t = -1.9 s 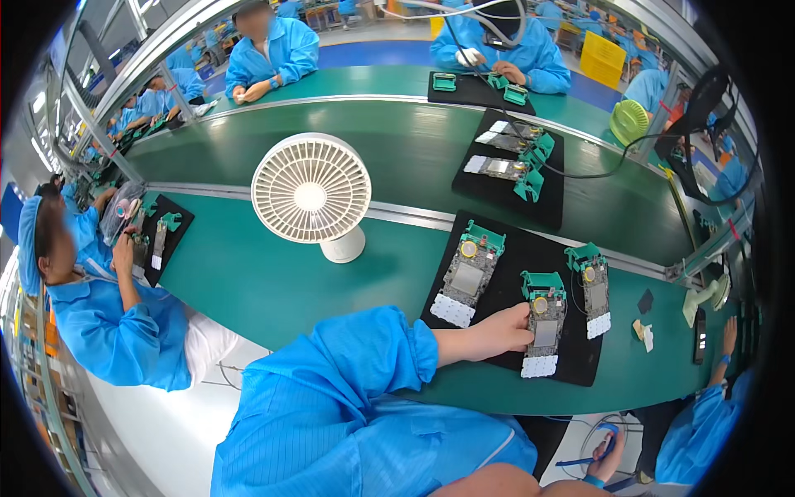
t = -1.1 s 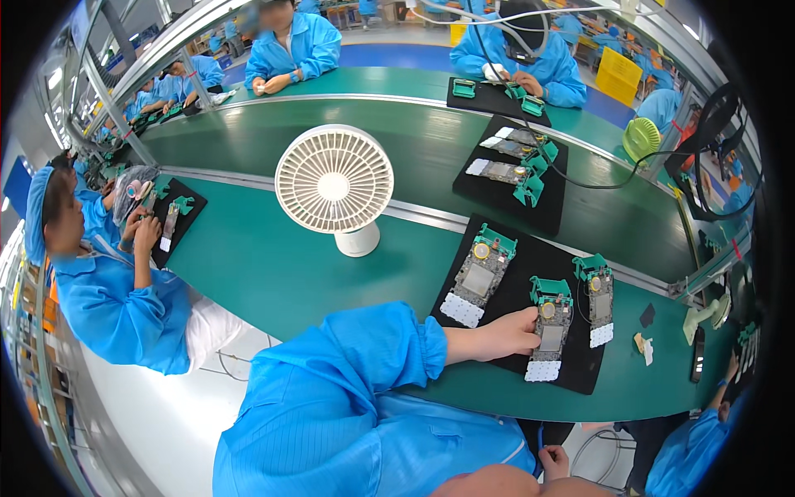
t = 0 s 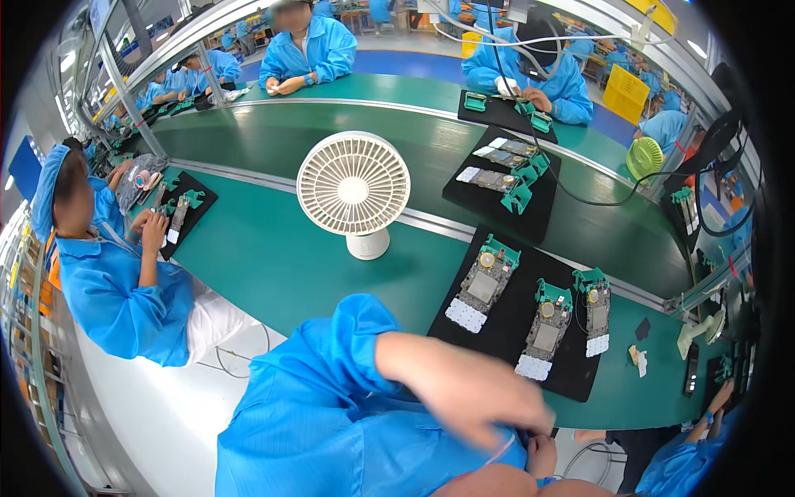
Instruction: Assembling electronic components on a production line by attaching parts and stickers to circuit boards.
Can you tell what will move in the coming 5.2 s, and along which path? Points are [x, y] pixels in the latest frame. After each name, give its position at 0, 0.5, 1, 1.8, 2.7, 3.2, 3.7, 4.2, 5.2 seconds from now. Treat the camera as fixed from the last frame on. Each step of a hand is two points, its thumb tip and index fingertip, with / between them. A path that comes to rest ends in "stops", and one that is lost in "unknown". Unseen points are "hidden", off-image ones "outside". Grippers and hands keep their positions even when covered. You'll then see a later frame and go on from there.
white desk fan: [355, 193] [355, 193] [355, 193] [355, 193] [336, 195] [297, 220] [296, 223] [336, 219] [336, 219]
small black tool with white edge: hidden hidden hidden hidden [548, 445] [547, 437] [558, 416] [596, 392] [570, 387]
left hand: [490, 451]/[542, 432] [395, 467]/[427, 467] outside [334, 366]/[366, 341] [370, 240]/[355, 223] [341, 261]/[324, 241] [337, 258]/[314, 238] [413, 313]/[404, 294] [464, 293]/[466, 275]
right hand: [528, 442]/[531, 444] [519, 426]/[528, 420] outside outside [540, 463]/[536, 446] [535, 451]/[532, 437] [543, 432]/[545, 413] [590, 390]/[595, 385] [552, 390]/[566, 375]

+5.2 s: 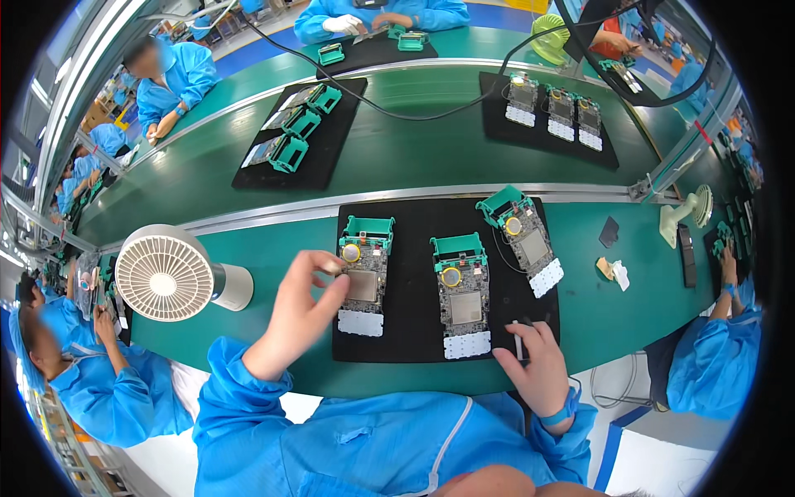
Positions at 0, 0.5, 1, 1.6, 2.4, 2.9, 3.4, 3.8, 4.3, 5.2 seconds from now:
circuit board with green bracket: [463, 296] [463, 298] [471, 337] [468, 336] [463, 339] [465, 338] [469, 340] [483, 330] [485, 333] [482, 344]
small black tool with white edge: [523, 344] [493, 289] [494, 307] [497, 312] [496, 312] [497, 311] [503, 318] [482, 354] [472, 351] [528, 341]
left hand: [340, 286]/[332, 267] [443, 333]/[449, 288] [460, 335]/[458, 323] [451, 341]/[463, 328] [450, 339]/[462, 329] [447, 335]/[461, 328] [456, 336]/[472, 327] [455, 330]/[469, 320] [450, 335]/[468, 325] [449, 354]/[467, 342]
right hand: [501, 354]/[514, 330] [483, 305]/[488, 301] [487, 339]/[486, 333] [475, 342]/[483, 328] [474, 339]/[482, 327] [473, 336]/[482, 323] [475, 340]/[482, 329] [469, 358]/[474, 341] [459, 350]/[465, 336] [499, 354]/[508, 334]

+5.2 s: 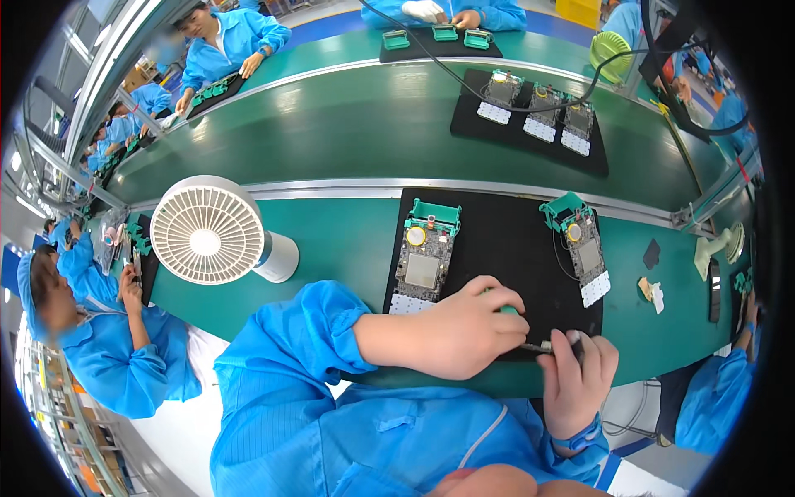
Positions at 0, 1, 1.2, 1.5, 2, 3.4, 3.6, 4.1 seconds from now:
circuit board with green bracket: [534, 344] [492, 262] stops
circuit board with green bracket: [583, 247] [583, 247] [583, 247] [580, 243] [576, 248] [547, 299] stops
small black tool with white edge: [575, 348] [525, 250] [534, 252] [600, 262] [617, 262] [580, 353] [574, 356] [567, 351]
left hand: [496, 353]/[516, 342] outside outside/[329, 488] outside [397, 473]/[437, 450] [518, 360]/[514, 338] [529, 371]/[525, 348] [521, 353]/[526, 317]
right hand: [544, 358]/[558, 338] [511, 257]/[514, 260] [524, 260]/[527, 257] [576, 269]/[591, 250] [568, 289]/[612, 253] [575, 360]/[588, 336] [566, 360]/[578, 340] [560, 350]/[575, 333]

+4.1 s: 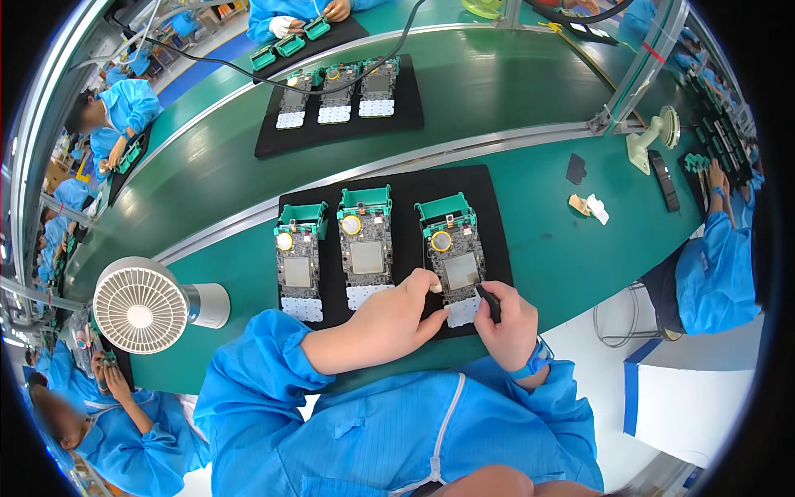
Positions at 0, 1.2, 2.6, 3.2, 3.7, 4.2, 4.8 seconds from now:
circuit board with green bracket: [456, 260] [452, 262] [458, 287] [461, 296] [446, 268] [462, 290] [463, 292]
small black tool with white edge: [488, 302] [475, 301] [491, 333] [462, 245] [461, 232] [475, 267] [490, 260]
left hand: [438, 319]/[430, 284] [439, 301]/[434, 293] [420, 266]/[459, 223] [426, 265]/[461, 232] [432, 267]/[451, 232] [449, 268]/[454, 240] [424, 272]/[458, 236]
right hand: [481, 303]/[488, 283] [470, 303]/[475, 284] [484, 340]/[491, 323] [456, 276]/[461, 271] [456, 270]/[454, 259] [479, 272]/[479, 247] [484, 286]/[473, 269]

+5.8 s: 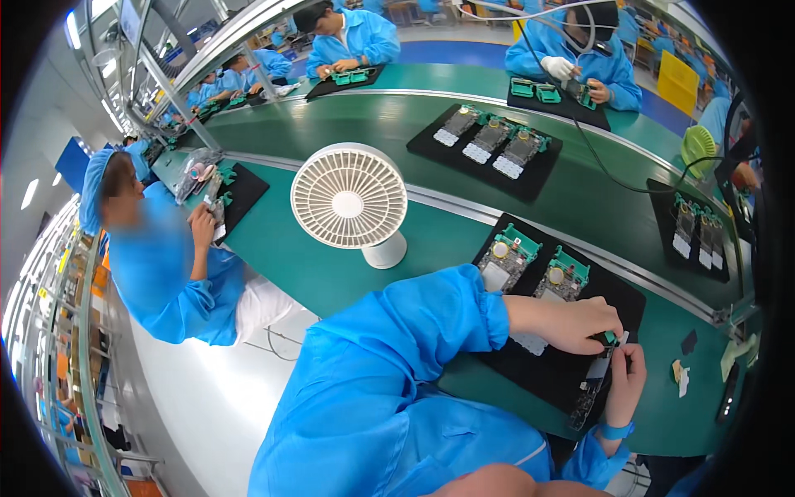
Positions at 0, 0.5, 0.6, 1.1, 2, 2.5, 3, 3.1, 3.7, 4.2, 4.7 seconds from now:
circuit board with green bracket: [598, 373] [593, 374] [604, 379] [587, 377] [580, 373] [567, 367] [562, 368] [561, 368] [568, 368] stops
small black tool with white edge: [626, 343] [627, 344] [627, 344] [598, 381] [597, 381] [581, 370] [577, 373] [576, 376] [573, 391] [566, 391] [566, 393]
left hand: [596, 353]/[614, 339] [594, 352]/[602, 326] [602, 354]/[606, 325] [563, 385]/[598, 349] [552, 388]/[591, 351] [531, 378]/[579, 337] [525, 387]/[542, 387] [526, 388]/[536, 390] [526, 395]/[523, 390] [527, 393]/[524, 390] [527, 393]/[529, 388]
right hand: [617, 352]/[617, 358] [614, 358]/[610, 366] [621, 358]/[621, 364] [577, 403]/[586, 398] [567, 396]/[578, 395] [552, 389]/[563, 387] [552, 393]/[562, 391] [550, 396]/[561, 392] [561, 393]/[572, 377] stops

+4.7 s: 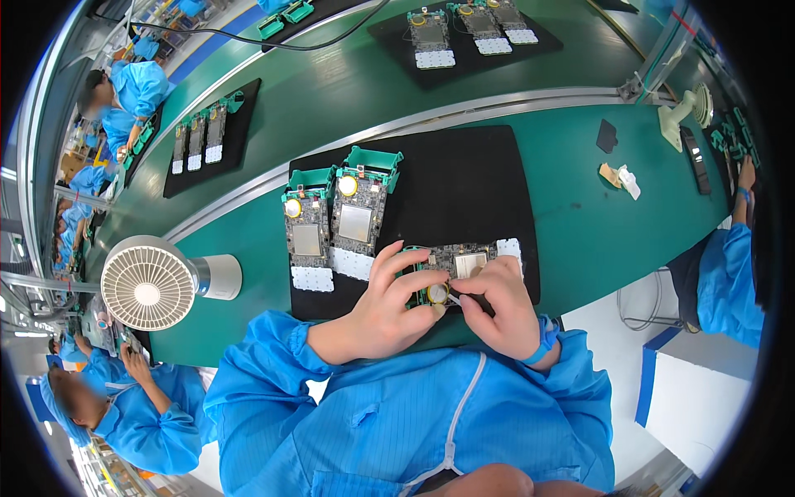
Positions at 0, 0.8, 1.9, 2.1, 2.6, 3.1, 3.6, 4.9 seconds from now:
small black tool with white edge: [470, 299] [482, 290] [481, 266] [482, 265] [477, 263] [477, 265] [485, 264] [473, 304]
right hand: [463, 302]/[455, 286] [466, 315]/[466, 301] [458, 302]/[463, 292] [460, 302]/[465, 293] [459, 303]/[464, 295] [459, 303]/[466, 296] [470, 300]/[473, 291] [463, 308]/[463, 297]

